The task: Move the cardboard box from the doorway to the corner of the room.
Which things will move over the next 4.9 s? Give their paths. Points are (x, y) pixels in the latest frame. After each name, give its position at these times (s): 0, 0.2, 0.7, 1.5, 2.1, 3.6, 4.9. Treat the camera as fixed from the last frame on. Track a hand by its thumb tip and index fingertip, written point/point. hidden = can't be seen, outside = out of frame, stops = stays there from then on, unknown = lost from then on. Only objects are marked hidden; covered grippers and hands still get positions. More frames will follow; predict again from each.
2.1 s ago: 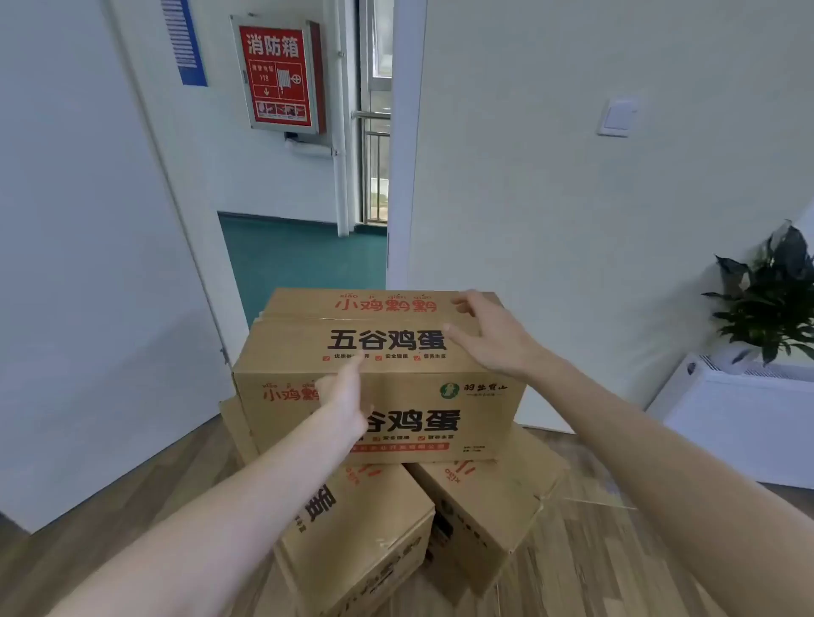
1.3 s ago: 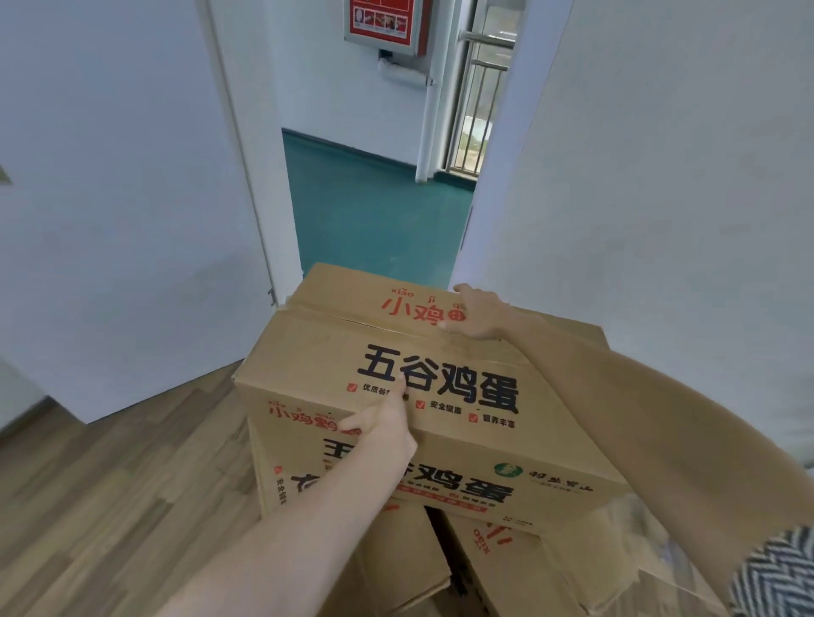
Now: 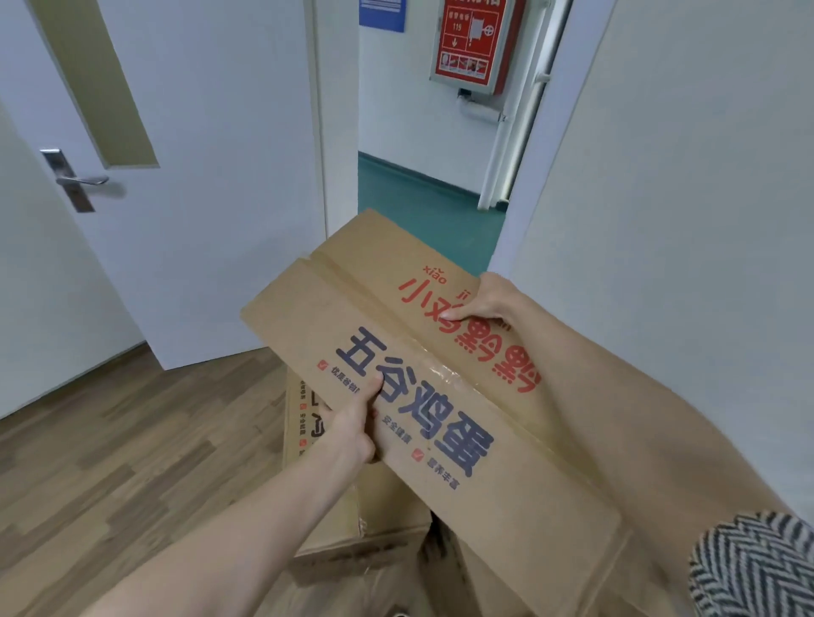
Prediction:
brown cardboard egg box: (445, 401) (443, 430) outside hidden hidden hidden hidden
left hand: (391, 377)/(348, 390) (388, 426)/(356, 413) outside unknown
right hand: (434, 319)/(468, 307) (460, 351)/(510, 329) outside unknown

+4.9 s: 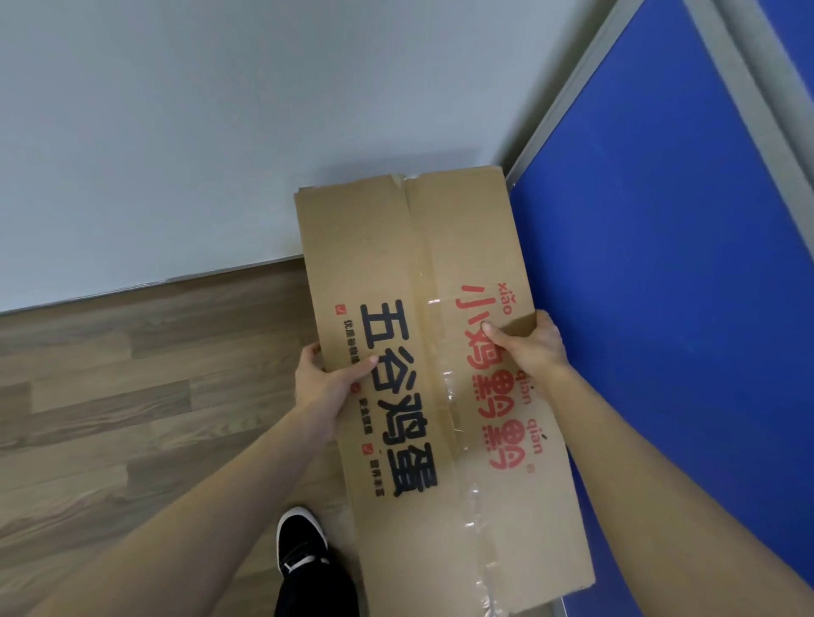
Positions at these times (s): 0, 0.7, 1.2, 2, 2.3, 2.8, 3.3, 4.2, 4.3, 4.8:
brown cardboard egg box: (439, 388) (445, 385) (447, 376) (426, 364) stops
left hand: (377, 365)/(332, 346) (384, 351)/(339, 339) (383, 351)/(344, 333) unknown
right hand: (481, 326)/(516, 317) (474, 313)/(517, 297) (484, 333)/(506, 311) unknown

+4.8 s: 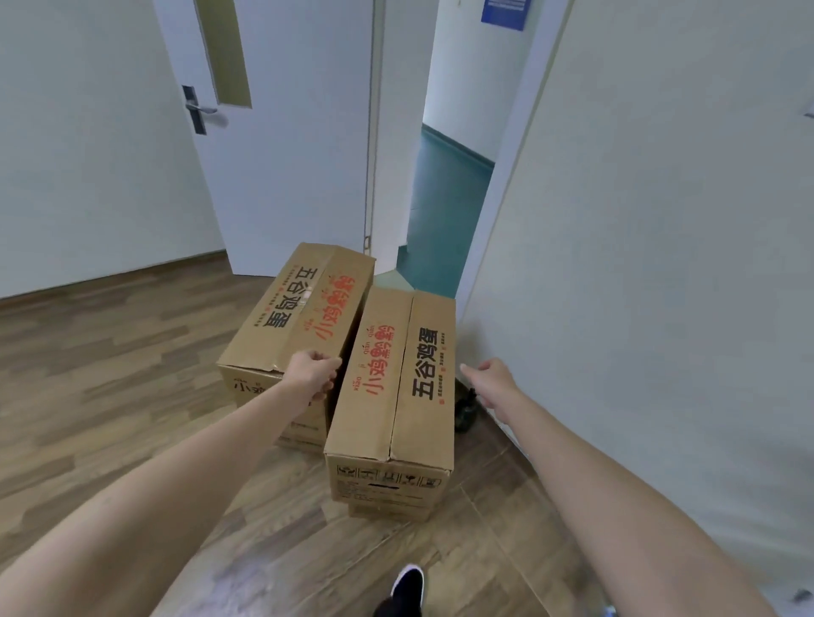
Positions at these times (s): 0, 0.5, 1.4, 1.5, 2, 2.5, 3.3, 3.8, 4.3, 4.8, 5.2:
brown cardboard egg box: (396, 392) (395, 387) (399, 416) (398, 414) (400, 404) (435, 376) outside hidden hidden hidden hidden
left hand: (337, 361)/(332, 363) (375, 335)/(358, 338) (384, 353)/(369, 355) (384, 353)/(369, 355) (389, 344)/(371, 347) (413, 319)/(397, 316) unknown
right hand: (461, 364)/(476, 368) (436, 345)/(459, 351) (426, 359)/(440, 366) (425, 358)/(437, 366) (433, 352)/(442, 358) (467, 332)/(492, 349) unknown

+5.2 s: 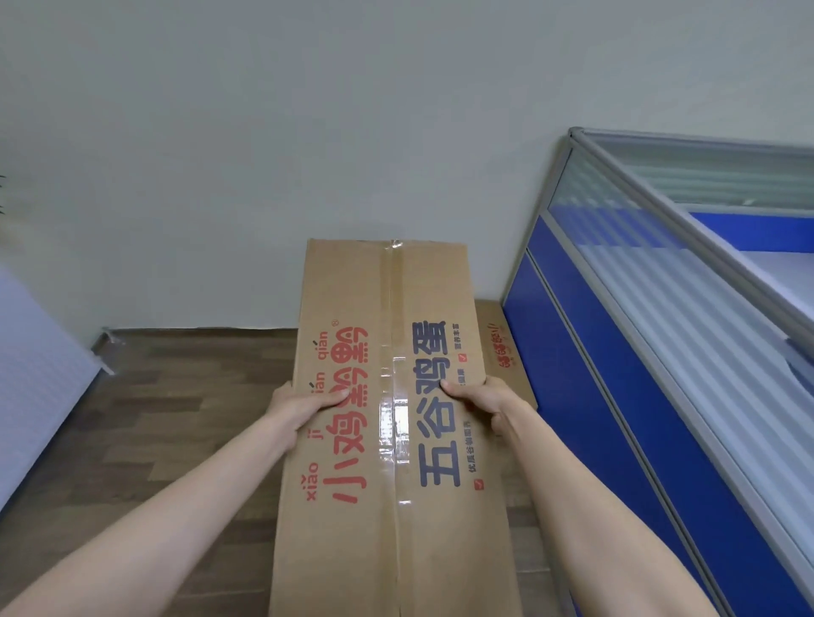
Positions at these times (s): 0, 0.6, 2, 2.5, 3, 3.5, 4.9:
brown cardboard egg box: (392, 420) (405, 346) (414, 375) (414, 370) (418, 372) (418, 372) hidden
left hand: (356, 396)/(333, 387) (379, 293)/(364, 302) (397, 345)/(381, 342) (395, 345)/(383, 340) (385, 295)/(385, 294) (318, 275)/(322, 276) unknown
right hand: (438, 387)/(450, 386) (420, 298)/(432, 303) (427, 336)/(434, 334) (430, 341)/(436, 338) (427, 292)/(426, 294) (391, 261)/(392, 264) unknown

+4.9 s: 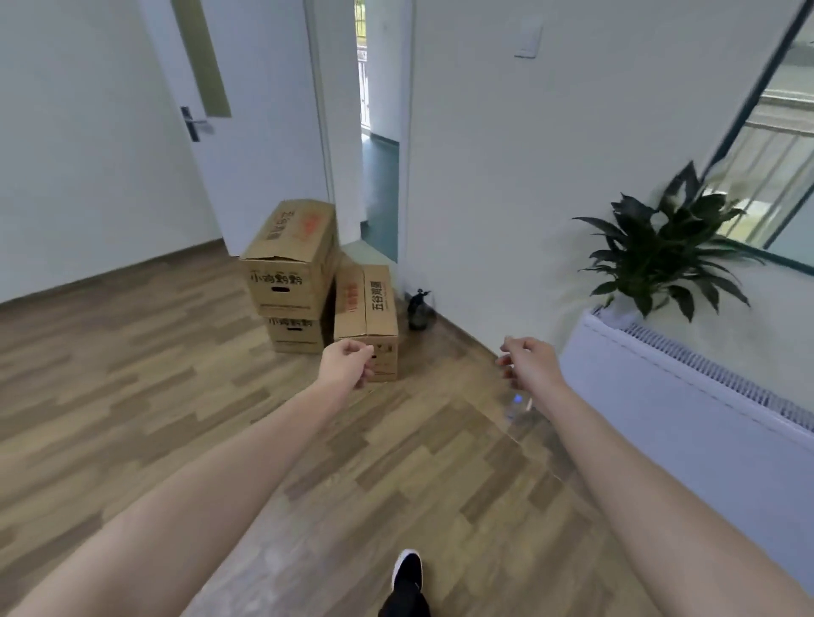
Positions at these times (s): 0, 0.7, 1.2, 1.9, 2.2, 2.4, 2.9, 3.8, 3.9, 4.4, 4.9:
brown cardboard egg box: (291, 254) (291, 254) (291, 254) (293, 249) (300, 266) (301, 274) (303, 277) (307, 180) (310, 178) (355, 235) (427, 494)
left hand: (367, 350)/(369, 355) (256, 229)/(258, 229) (231, 189)/(229, 192) (264, 193)/(252, 200) (274, 209)/(259, 216) (279, 219)/(266, 226) (280, 222)/(269, 231) (267, 134)/(263, 139) (265, 132)/(263, 136) (295, 165)/(309, 170) (338, 362)/(382, 357)
right hand: (508, 340)/(502, 353) (337, 221)/(338, 228) (302, 188)/(311, 194) (295, 199)/(312, 207) (299, 212)/(328, 225) (298, 218)/(320, 234) (302, 224)/(317, 234) (293, 136)/(311, 140) (290, 133)/(310, 138) (314, 178)/(340, 194) (329, 451)/(352, 517)

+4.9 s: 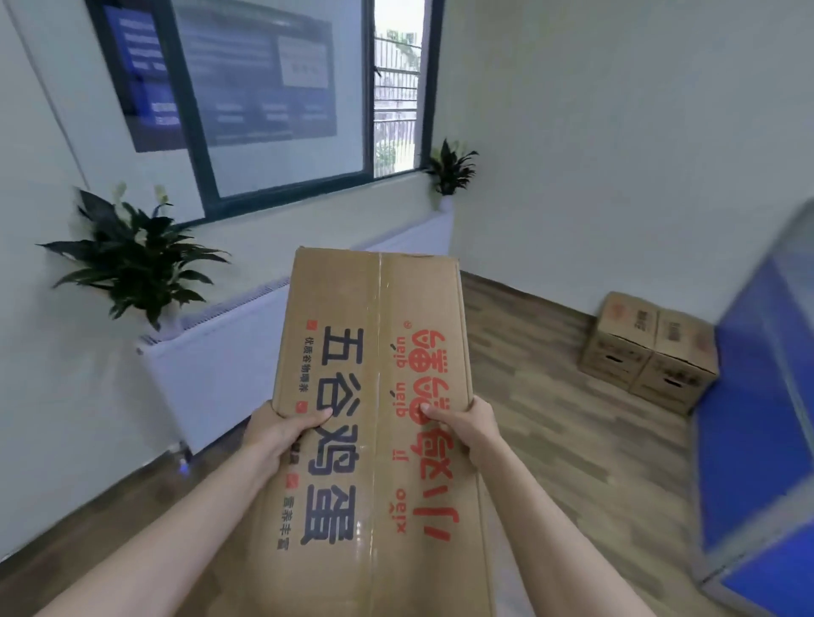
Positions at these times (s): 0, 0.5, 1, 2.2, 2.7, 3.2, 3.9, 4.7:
brown cardboard egg box: (375, 435) (575, 359) (645, 305) (723, 256) (726, 261) (721, 281) (716, 294) (729, 248)
left hand: (339, 417)/(311, 408) (547, 336)/(516, 334) (622, 293)/(598, 294) (706, 248)/(689, 252) (714, 250)/(695, 259) (715, 263)/(692, 274) (704, 281)/(687, 283) (672, 219)/(672, 219)
right hand: (417, 410)/(442, 405) (607, 350)/(626, 362) (676, 308)/(691, 320) (745, 255)/(756, 266) (745, 258)/(752, 270) (738, 274)/(749, 287) (724, 288)/(735, 291) (710, 216)/(708, 222)

